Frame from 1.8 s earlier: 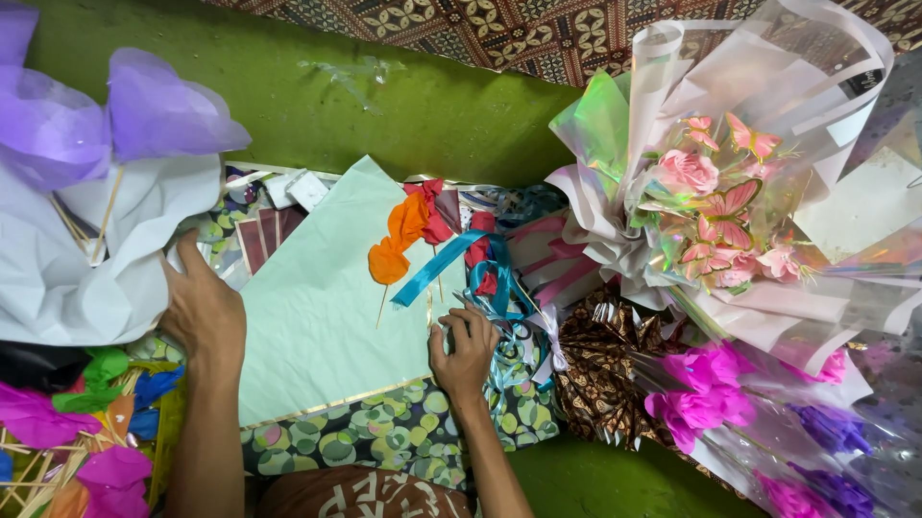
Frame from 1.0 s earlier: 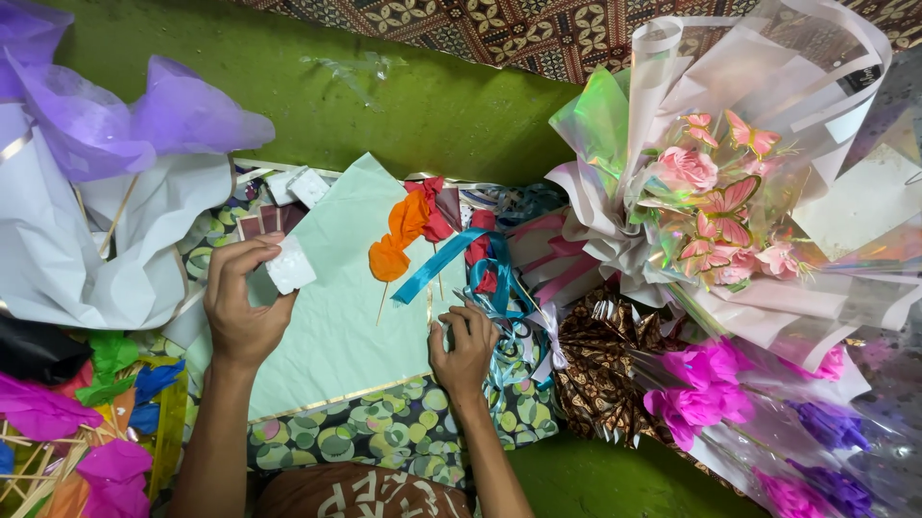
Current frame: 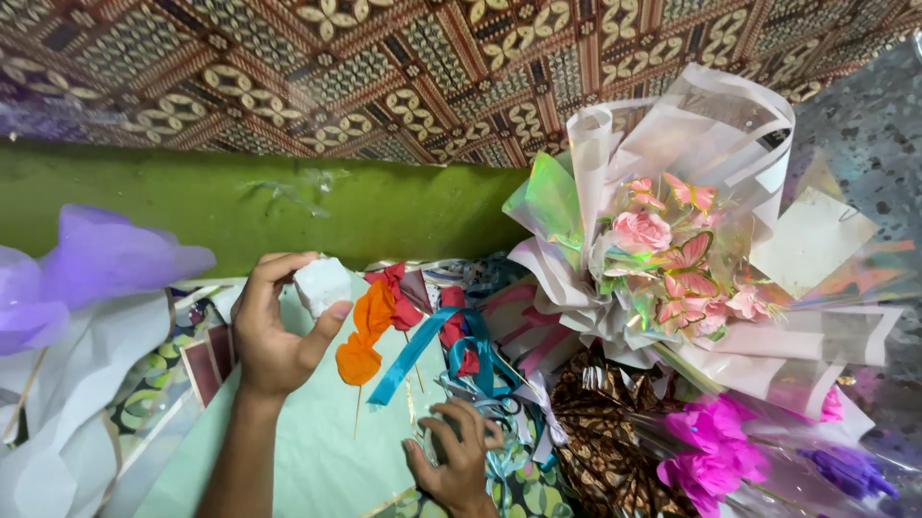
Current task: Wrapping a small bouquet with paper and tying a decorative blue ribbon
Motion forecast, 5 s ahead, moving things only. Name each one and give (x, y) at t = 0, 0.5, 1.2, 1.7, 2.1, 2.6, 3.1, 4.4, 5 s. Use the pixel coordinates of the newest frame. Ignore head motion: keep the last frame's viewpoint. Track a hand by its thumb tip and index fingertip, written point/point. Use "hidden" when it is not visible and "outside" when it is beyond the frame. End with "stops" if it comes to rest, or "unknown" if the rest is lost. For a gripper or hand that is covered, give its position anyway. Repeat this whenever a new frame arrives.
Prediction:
white foam block: (323, 286) (330, 286) (343, 291) (110, 379) (42, 443) (314, 323) (385, 427) (351, 406) (297, 386)
cream satin ribbon: (432, 269) (415, 273) (380, 259) (306, 306) (244, 354) (388, 389) (321, 357) (394, 348) (428, 345)
left hand: (339, 301)/(308, 261) (345, 300)/(327, 256) (359, 307)/(345, 266) (76, 426)/(129, 338) (78, 476)/(43, 387) (329, 342)/(314, 294) (384, 469)/(407, 412) (364, 432)/(364, 394) (301, 407)/(282, 379)
right hand: (408, 439)/(421, 422) (417, 273)/(417, 271) (387, 254)/(392, 260) (505, 280)/(510, 289) (487, 389)/(489, 399) (465, 393)/(467, 401) (408, 382)/(419, 393) (476, 302)/(466, 321) (580, 315)/(575, 300)

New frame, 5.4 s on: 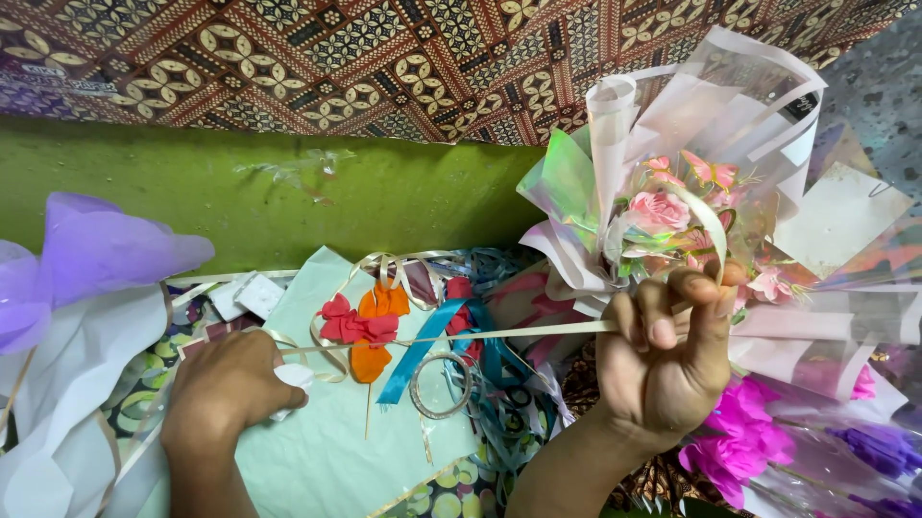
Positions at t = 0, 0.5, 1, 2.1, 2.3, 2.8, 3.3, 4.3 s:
white foam block: (292, 380) (341, 309) (363, 305) (371, 316) (378, 311) (400, 338) (418, 354) (368, 305)
cream satin ribbon: (483, 334) (402, 322) (396, 308) (409, 330) (414, 326) (407, 339) (432, 353) (447, 327)
left hand: (301, 401)/(275, 380) (367, 326)/(349, 278) (376, 317)/(351, 276) (394, 335)/(379, 292) (406, 327)/(382, 287) (386, 313)/(408, 333) (424, 331)/(430, 370) (400, 316)/(367, 295)
right hand: (724, 299)/(731, 275) (419, 336)/(425, 325) (409, 328)/(427, 332) (434, 346)/(432, 364) (437, 352)/(434, 371) (422, 349)/(424, 355) (437, 326)/(430, 327) (566, 418)/(598, 403)

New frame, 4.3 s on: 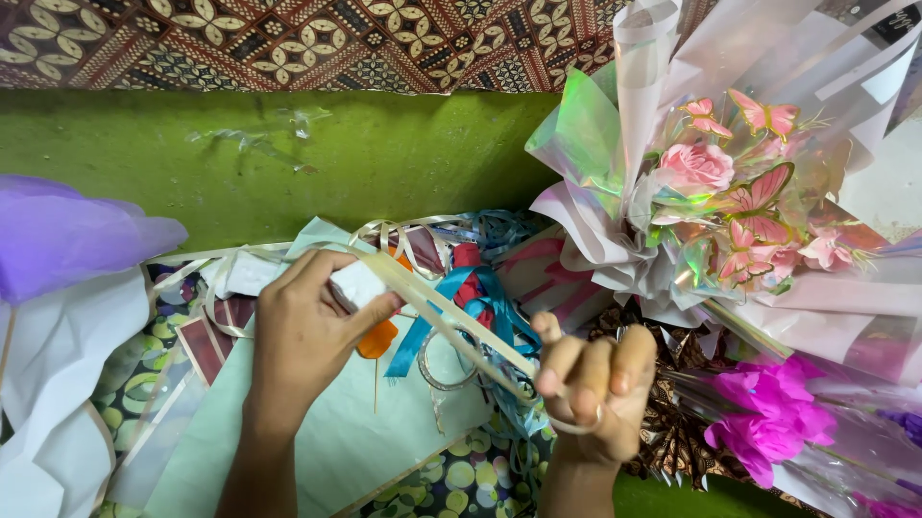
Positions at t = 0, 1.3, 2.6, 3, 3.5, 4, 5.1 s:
white foam block: (360, 285) (424, 324) (470, 356) (446, 318) (387, 278) (396, 294) (513, 301)
cream satin ribbon: (447, 311) (439, 317) (458, 345) (501, 329) (474, 361) (460, 353) (464, 347)
left hand: (396, 296)/(360, 274) (459, 325)/(417, 295) (493, 384)/(472, 339) (483, 333)/(442, 300) (394, 280)/(373, 255) (420, 293)/(384, 267) (387, 334)/(357, 351)
right hand: (580, 415)/(618, 396) (466, 335)/(459, 345) (504, 304)/(497, 274) (553, 418)/(587, 405) unknown

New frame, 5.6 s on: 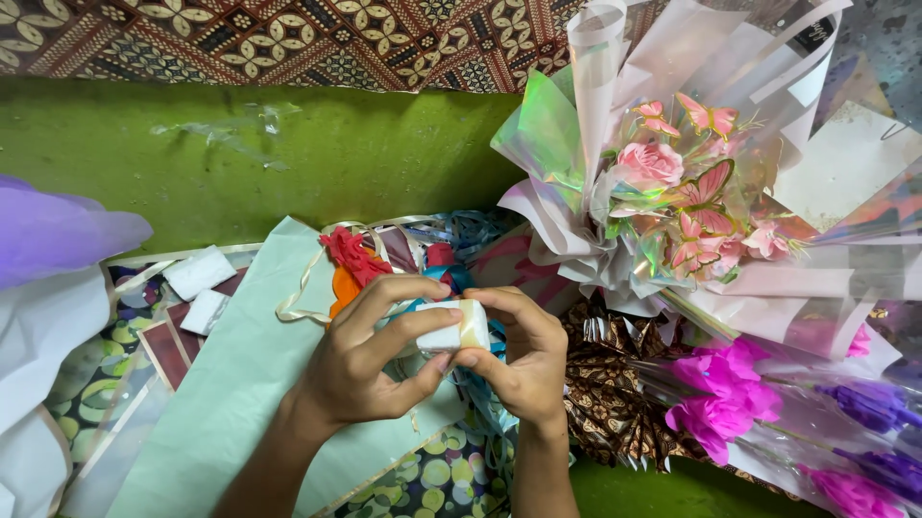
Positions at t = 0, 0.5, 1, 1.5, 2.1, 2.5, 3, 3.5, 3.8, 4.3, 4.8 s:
white foam block: (452, 327) (442, 309) (430, 292) (449, 329) (455, 353) (374, 277) (440, 314) (432, 310) (427, 298) (422, 288) (431, 305)
cream satin ribbon: (470, 325) (458, 316) (451, 318) (463, 329) (487, 265) (468, 323) (461, 310) (450, 300) (457, 310) (440, 302) (440, 304)
left hand: (448, 348)/(452, 318) (443, 328)/(436, 295) (437, 311)/(422, 274) (448, 351)/(455, 303) (466, 371)/(465, 342) (394, 289)/(376, 261) (447, 332)/(447, 304) (438, 327)/(438, 300) (435, 313)/(429, 287) (430, 301)/(409, 266) (429, 316)/(425, 283)
right hand: (462, 355)/(472, 296) (466, 355)/(463, 350) (463, 360)/(454, 367) (480, 321)/(468, 308) (509, 326)/(504, 297) (663, 450)/(626, 448) (487, 382)/(499, 349) (458, 328)/(464, 303) (472, 347)/(472, 372) (457, 339)/(445, 349) (458, 324)/(449, 340)

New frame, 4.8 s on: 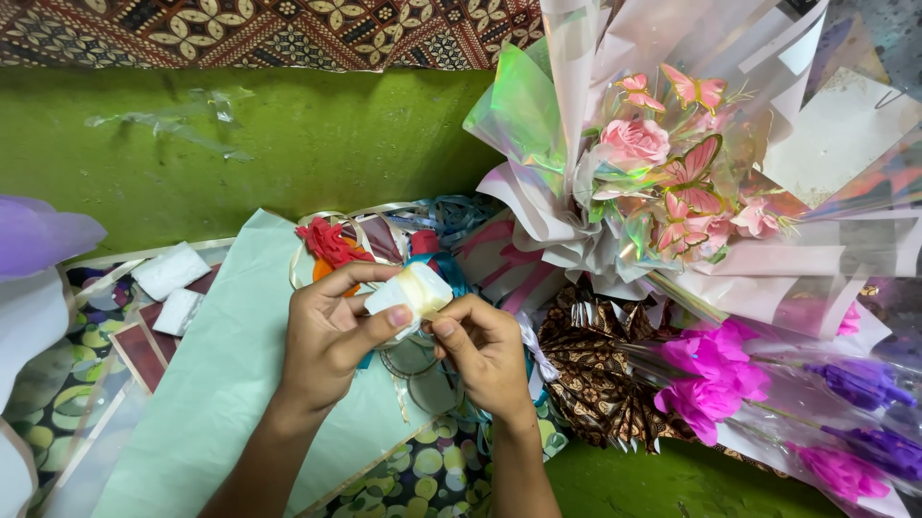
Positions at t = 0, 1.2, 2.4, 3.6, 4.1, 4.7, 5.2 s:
white foam block: (409, 296) (411, 282) (435, 306) (433, 296) (432, 304) (420, 291) (433, 296)
cream satin ribbon: (418, 295) (443, 299) (447, 303) (444, 292) (443, 297) (430, 286) (443, 292)
left hand: (405, 308)/(402, 274) (420, 303)/(404, 268) (420, 318)/(424, 295) (413, 303)/(426, 307) (417, 299)/(416, 312) (416, 293)/(407, 299) (420, 303)/(416, 298)
right hand: (437, 314)/(430, 331) (479, 336)/(474, 346) (466, 333)/(444, 299) (454, 308)/(436, 277) (439, 324)/(425, 282) (434, 313)/(420, 269) (444, 319)/(435, 283)

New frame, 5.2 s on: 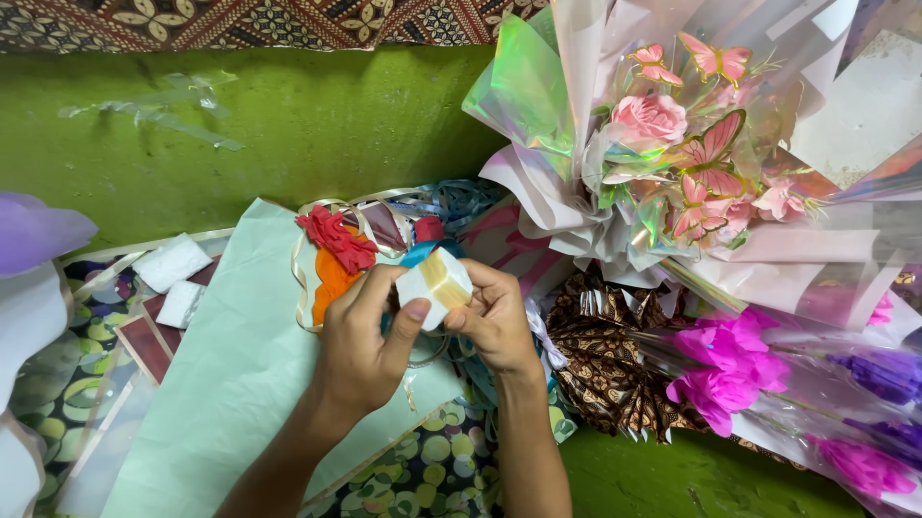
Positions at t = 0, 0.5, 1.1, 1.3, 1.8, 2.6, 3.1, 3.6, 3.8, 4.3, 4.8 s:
white foam block: (434, 288) (430, 288) (402, 264) (418, 281) (414, 279) (419, 276) (388, 247) (417, 271) (428, 285) (426, 297) (413, 275)
cream satin ribbon: (444, 283) (440, 284) (423, 281) (418, 277) (424, 275) (424, 273) (401, 255) (414, 269) (423, 282) (428, 292) (419, 271)
left hand: (418, 296)/(415, 291) (404, 291)/(408, 310) (367, 265)/(395, 298) (368, 267)/(421, 326) (385, 286)/(400, 307) (380, 273)/(422, 308) (384, 268)/(373, 254) (383, 274)/(417, 303) (389, 281)/(425, 328) (386, 279)/(425, 346) (409, 299)/(399, 274)
right hand: (445, 311)/(436, 273) (437, 312)/(430, 275) (450, 302)/(453, 310) (432, 296)/(435, 288) (426, 299)/(415, 267) (414, 297)/(400, 256) (429, 282)/(429, 289) (427, 291)/(429, 259) (435, 303)/(426, 257) (435, 320)/(417, 271) (421, 293)/(421, 263)

